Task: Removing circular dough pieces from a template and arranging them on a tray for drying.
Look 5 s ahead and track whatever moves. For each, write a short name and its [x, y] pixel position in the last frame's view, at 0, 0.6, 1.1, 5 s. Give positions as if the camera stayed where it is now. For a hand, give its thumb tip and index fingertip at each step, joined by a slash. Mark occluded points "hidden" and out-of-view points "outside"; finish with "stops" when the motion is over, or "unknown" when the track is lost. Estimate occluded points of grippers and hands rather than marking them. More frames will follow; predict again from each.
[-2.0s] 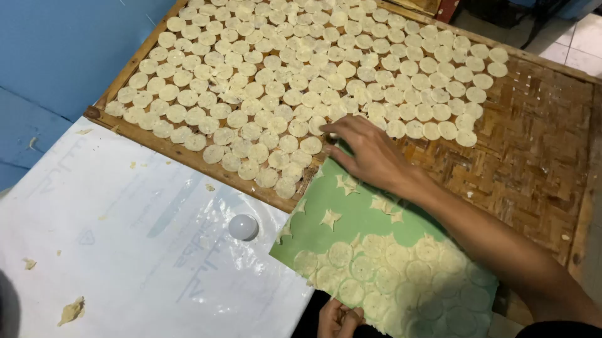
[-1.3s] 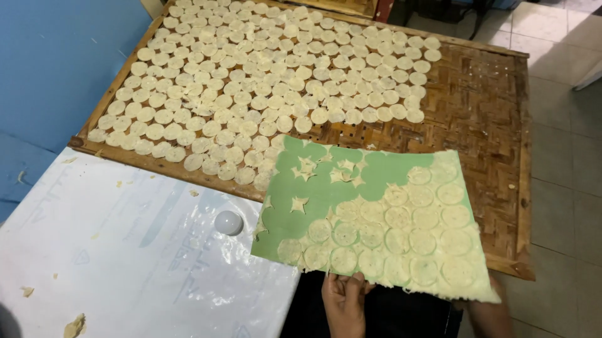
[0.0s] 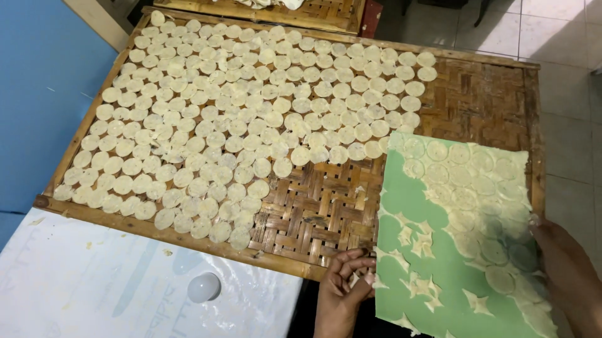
green template sheet with cut dough: [459, 239] [456, 239] [413, 265] hidden
left hand: [372, 274]/[361, 253] [384, 259]/[358, 230] [376, 335]/[366, 284] unknown
right hand: [534, 218]/[530, 218] [509, 177]/[497, 196] [462, 211]/[436, 190] [280, 278]/[278, 271]

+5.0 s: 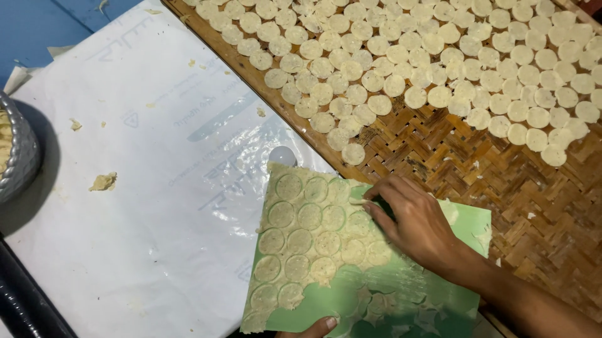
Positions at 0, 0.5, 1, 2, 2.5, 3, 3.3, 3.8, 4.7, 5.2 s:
round dough piece: [363, 196] [361, 158] [369, 140] stops
round dough piece: hidden hidden hidden [417, 207] [410, 203] [399, 182] [394, 171] [385, 154] [390, 124] [390, 124]
right hand: [368, 207]/[367, 199] [381, 162]/[378, 155] [372, 134]/[371, 127] [427, 204]/[428, 199] [429, 206]/[420, 199] [405, 248]/[409, 250] [416, 234]/[416, 239] [393, 145]/[392, 141] [442, 185]/[442, 174] [457, 220]/[458, 209]

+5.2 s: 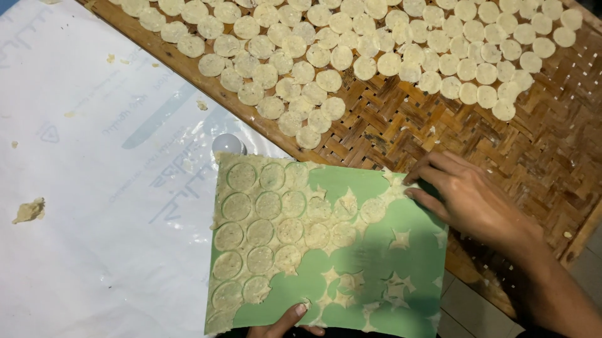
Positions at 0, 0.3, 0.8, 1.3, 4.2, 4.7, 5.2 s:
round dough piece: [402, 187] [403, 187] [408, 192] [417, 204] [347, 89] stops
left hand: [306, 307]/[311, 293] [306, 307]/[299, 283] [307, 307]/[304, 284] [308, 309]/[307, 288] unknown
right hand: [408, 196]/[408, 184] [409, 193]/[414, 182] [415, 193]/[409, 180] [430, 208]/[406, 188] [360, 95]/[349, 53] [362, 90]/[351, 52] [358, 69]/[372, 56]

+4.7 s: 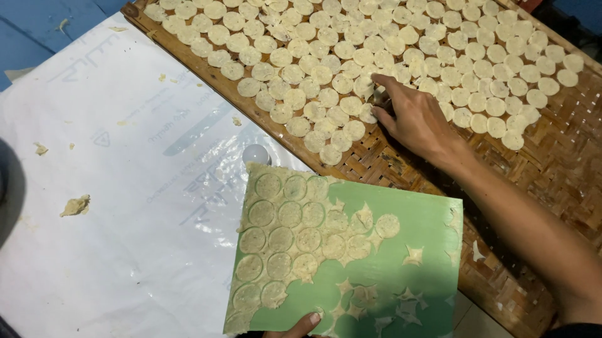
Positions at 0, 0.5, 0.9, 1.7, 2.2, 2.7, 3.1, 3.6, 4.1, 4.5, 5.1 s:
round dough piece: [387, 226] [387, 226] [387, 226] [386, 220] [388, 219] [391, 136] [347, 173] [347, 167] stops
right hand: [381, 116]/[373, 82] [378, 97]/[392, 86] [402, 191]/[390, 183] [392, 231]/[389, 206] [393, 220]/[390, 211] [396, 131]/[395, 125] [353, 167]/[347, 162] [350, 161]/[352, 156] [358, 217]/[353, 199] [377, 210]/[379, 205] [393, 233]/[394, 230]

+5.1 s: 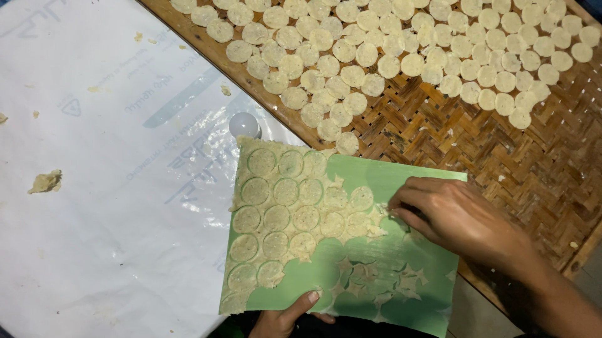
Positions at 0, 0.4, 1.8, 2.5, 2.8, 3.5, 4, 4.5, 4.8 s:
round dough piece: [361, 198] [362, 200] [358, 127] stops
round dough piece: [335, 198] [335, 198] [335, 198] [335, 198] [335, 198] [335, 195] [338, 194] [347, 177] [370, 129]
left hand: [319, 296]/[331, 316] [319, 298]/[332, 317] [317, 297]/[329, 319] [314, 294]/[302, 258] [312, 294]/[307, 265] [315, 296]/[300, 257] [313, 296]/[303, 261] [312, 294]/[312, 269] [313, 310]/[312, 282]
right hand: [393, 215]/[394, 212] [371, 203]/[359, 181] [363, 119]/[361, 112] [339, 184]/[338, 176] [369, 196]/[369, 187] [351, 211]/[342, 184] [337, 201]/[342, 184] [354, 173]/[352, 165] [379, 126]/[378, 119]

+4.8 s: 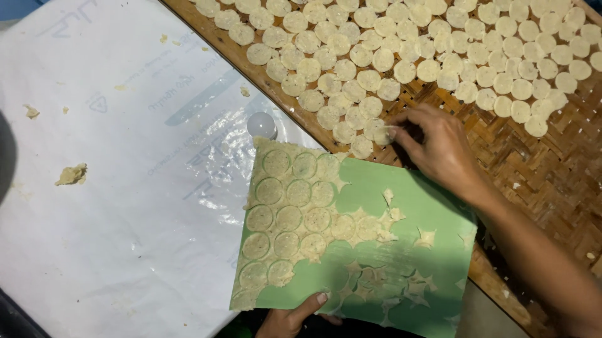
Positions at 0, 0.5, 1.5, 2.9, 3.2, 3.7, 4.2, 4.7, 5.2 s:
round dough piece: [384, 134] [393, 118] stops
round dough piece: [327, 167] [327, 167] [327, 167] [325, 169] [328, 171] [334, 178] [393, 115] [407, 101] [410, 100]
left hand: [321, 312]/[321, 284] [322, 300]/[320, 273] [321, 298]/[309, 262] [321, 298]/[331, 288] [323, 300]/[311, 263] [321, 297]/[316, 266] [322, 312]/[314, 276] [324, 300]/[336, 316] [326, 301]/[337, 317]
right hand: [393, 131]/[392, 125] [402, 113]/[403, 93] [354, 180]/[354, 173] [330, 175]/[325, 159] [326, 170]/[333, 164] [332, 182]/[331, 173] [400, 113]/[397, 106] [413, 97]/[423, 95] [429, 95]/[429, 88]

